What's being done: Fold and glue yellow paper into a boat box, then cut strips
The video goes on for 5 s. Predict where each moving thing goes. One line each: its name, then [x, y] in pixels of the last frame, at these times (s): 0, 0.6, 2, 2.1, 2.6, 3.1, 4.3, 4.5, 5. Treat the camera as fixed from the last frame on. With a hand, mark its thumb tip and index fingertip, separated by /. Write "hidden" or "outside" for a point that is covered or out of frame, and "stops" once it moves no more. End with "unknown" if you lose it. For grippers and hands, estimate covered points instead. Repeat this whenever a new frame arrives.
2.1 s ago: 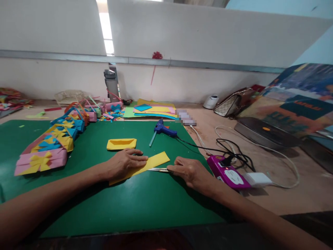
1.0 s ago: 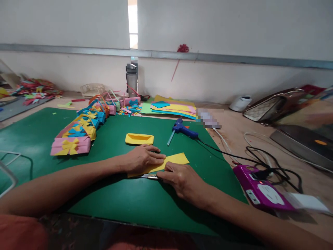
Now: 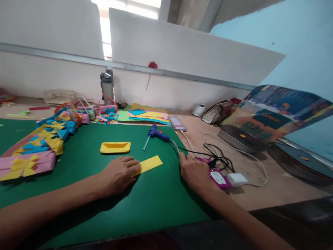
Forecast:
craft knife: [178, 151] [183, 160] stops
narrow folded yellow paper strip: [142, 167] [136, 166] [136, 176] [133, 172] [138, 174] [138, 175] [143, 174] stops
flat yellow paper strip: [142, 166] [136, 165] [132, 154] stops
left hand: [136, 176]/[141, 170] [133, 163]/[139, 165] [128, 171]/[127, 177] [127, 167]/[126, 174] [128, 176]/[128, 179] [131, 176]/[129, 182] [133, 172]/[129, 179] [133, 172]/[130, 182] [133, 170]/[132, 180]
right hand: [184, 160]/[181, 157] [162, 159]/[161, 162] [151, 176]/[150, 168] [150, 173]/[148, 166] [154, 171]/[156, 179] [152, 175]/[156, 180] [157, 171]/[161, 178] [158, 170]/[160, 176] [158, 170]/[159, 175]

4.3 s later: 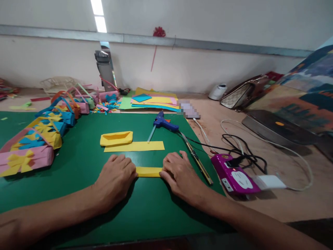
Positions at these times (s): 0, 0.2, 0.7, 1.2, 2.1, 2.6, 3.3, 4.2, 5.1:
right hand: [162, 169]/[167, 177] [164, 168]/[166, 176] [164, 168]/[164, 173] [164, 167]/[167, 175] [167, 167]/[169, 175] [168, 167]/[169, 175] [170, 167]/[171, 176] stops

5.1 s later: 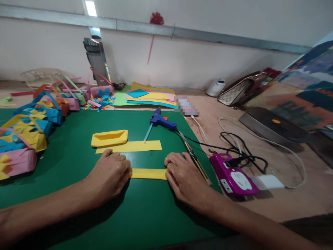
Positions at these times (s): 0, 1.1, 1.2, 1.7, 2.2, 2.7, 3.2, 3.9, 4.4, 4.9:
narrow folded yellow paper strip: [147, 174] [143, 172] [142, 172] [147, 174] [147, 175] [139, 173] [144, 173] [135, 172] [132, 171] [131, 170]
left hand: [130, 168]/[123, 177] [126, 177]/[145, 172] [126, 179]/[144, 174] [125, 179]/[142, 176] [126, 178]/[141, 177] [122, 171]/[129, 174] [135, 170]/[132, 177] [121, 171]/[118, 178] [114, 164]/[111, 173] [110, 164]/[108, 170]
right hand: [169, 170]/[167, 175] [159, 181]/[144, 170] [158, 183]/[143, 171] [184, 187]/[170, 176] [183, 184]/[173, 174] [147, 184]/[147, 182] [157, 169]/[155, 173] [150, 170]/[153, 174] [152, 166]/[155, 174] [151, 166]/[154, 173]

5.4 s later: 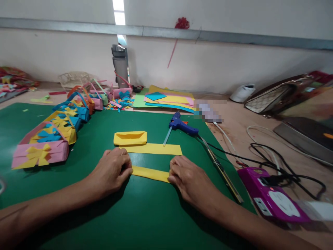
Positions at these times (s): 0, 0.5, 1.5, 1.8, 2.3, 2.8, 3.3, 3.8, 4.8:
narrow folded yellow paper strip: [151, 174] [150, 175] [148, 172] [149, 174] [160, 177] [168, 182] [166, 164] [159, 183] [156, 183]
left hand: [130, 166]/[128, 172] [131, 166]/[127, 173] [133, 170]/[146, 175] [131, 173]/[143, 176] [113, 169]/[127, 173] [128, 185]/[143, 180] [166, 200]/[169, 190] [159, 187]/[160, 189] [154, 179]/[150, 188]
right hand: [172, 173]/[176, 181] [170, 176]/[173, 181] [169, 182]/[145, 175] [177, 187]/[152, 180] [207, 195]/[179, 185] [206, 195]/[196, 186] [197, 194]/[190, 187] [190, 204]/[186, 194] [188, 186]/[192, 195]

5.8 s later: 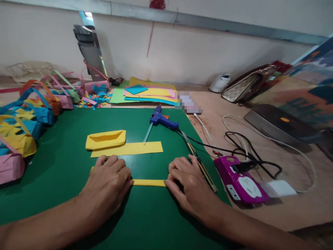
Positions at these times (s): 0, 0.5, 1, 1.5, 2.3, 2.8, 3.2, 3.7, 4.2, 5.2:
left hand: [131, 175]/[125, 183] [131, 175]/[125, 183] [131, 173]/[124, 182] [126, 173]/[127, 175] [127, 174]/[126, 177] [127, 173]/[128, 174] [128, 174]/[126, 178] [130, 180]/[128, 186] [110, 185]/[111, 191] [103, 179]/[100, 190]
right hand: [170, 175]/[173, 185] [169, 175]/[171, 184] [169, 174]/[171, 183] [155, 187]/[139, 177] [192, 189]/[180, 183] [154, 189]/[148, 185] [192, 189]/[179, 184] [140, 183]/[140, 181] [141, 179]/[146, 188] [136, 177]/[139, 186]

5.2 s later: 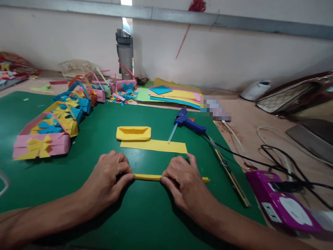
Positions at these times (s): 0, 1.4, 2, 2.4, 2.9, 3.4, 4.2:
narrow folded yellow paper strip: [157, 178] [156, 177] [164, 180] [167, 180] [165, 179] [164, 177] [157, 144]
left hand: [133, 170]/[129, 179] [131, 169]/[127, 176] [132, 172]/[157, 168] [138, 178]/[160, 174] [99, 186]/[122, 176] [156, 184]/[155, 175] [131, 143]/[136, 147]
right hand: [162, 174]/[165, 183] [163, 172]/[166, 180] [170, 174]/[164, 176] [170, 173]/[164, 177] [170, 174]/[166, 178] [172, 183]/[171, 184] [219, 151]/[205, 155]

